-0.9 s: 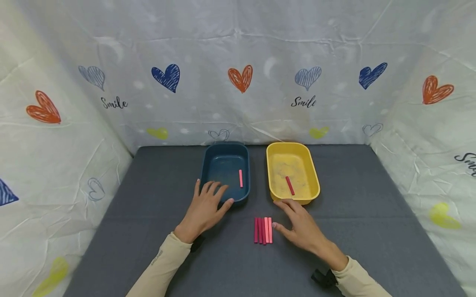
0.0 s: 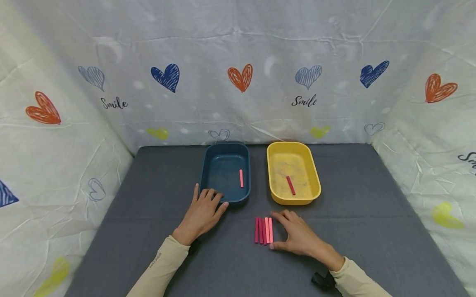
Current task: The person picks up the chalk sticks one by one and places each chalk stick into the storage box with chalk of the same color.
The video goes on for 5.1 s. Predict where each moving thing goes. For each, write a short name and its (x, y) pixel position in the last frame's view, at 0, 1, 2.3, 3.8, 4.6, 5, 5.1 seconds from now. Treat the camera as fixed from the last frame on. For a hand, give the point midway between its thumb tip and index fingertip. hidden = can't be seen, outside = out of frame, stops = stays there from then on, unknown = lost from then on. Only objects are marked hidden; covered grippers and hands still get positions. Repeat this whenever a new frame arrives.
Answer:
pink chalk stick: (271, 230) (272, 228) (264, 193) (234, 166) (223, 169) (220, 172) (219, 173)
right hand: (256, 227) (256, 227) (249, 193) (220, 165) (209, 168) (206, 171) (205, 171)

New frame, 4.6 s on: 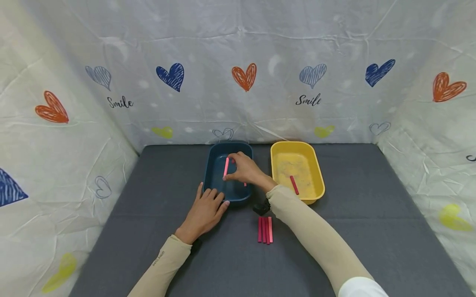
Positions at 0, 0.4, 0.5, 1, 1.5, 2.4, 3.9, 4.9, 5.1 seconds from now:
right hand: (213, 166) (209, 170) (209, 170) (209, 172) (209, 172) (212, 167) (242, 198) (254, 219) (254, 221)

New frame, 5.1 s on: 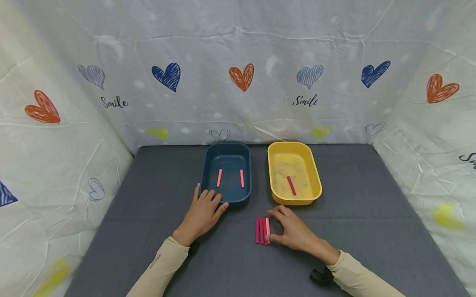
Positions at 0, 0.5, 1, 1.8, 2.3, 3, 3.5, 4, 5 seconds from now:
pink chalk stick: (268, 230) (268, 231) (268, 231) (271, 220) (270, 197) (252, 178) (236, 170) (226, 168) (221, 170)
right hand: (252, 223) (253, 227) (253, 228) (256, 218) (254, 196) (237, 178) (223, 169) (213, 167) (207, 169)

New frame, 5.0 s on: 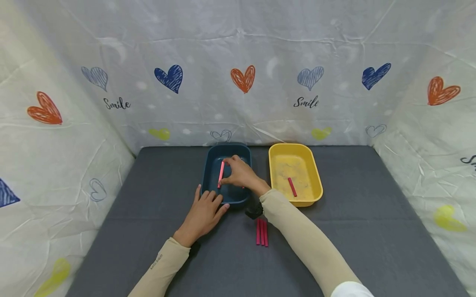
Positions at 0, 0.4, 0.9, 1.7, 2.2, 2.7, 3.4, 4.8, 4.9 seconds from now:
right hand: (208, 170) (208, 173) (208, 176) (208, 167) (218, 170) (232, 181) (254, 190) (285, 198) (286, 198)

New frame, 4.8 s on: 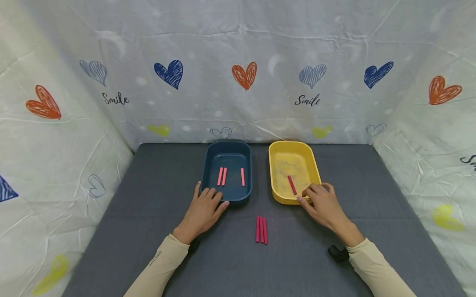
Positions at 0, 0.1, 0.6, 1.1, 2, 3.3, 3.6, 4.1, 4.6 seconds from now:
left hand: (211, 200) (211, 200) (212, 200) (212, 198) (234, 207) (245, 223) stops

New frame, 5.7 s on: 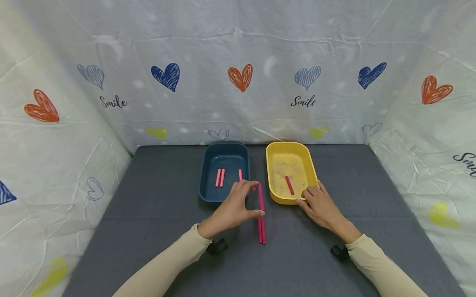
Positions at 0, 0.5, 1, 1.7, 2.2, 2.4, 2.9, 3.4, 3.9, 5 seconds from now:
dark red chalk stick: (261, 198) (267, 182) (283, 176) (293, 171) (295, 170) (296, 172) (296, 178) (295, 180) (297, 183) (302, 183)
left hand: (247, 197) (253, 181) (268, 175) (278, 170) (280, 169) (280, 170) (281, 178) (280, 180) (281, 178) (273, 183)

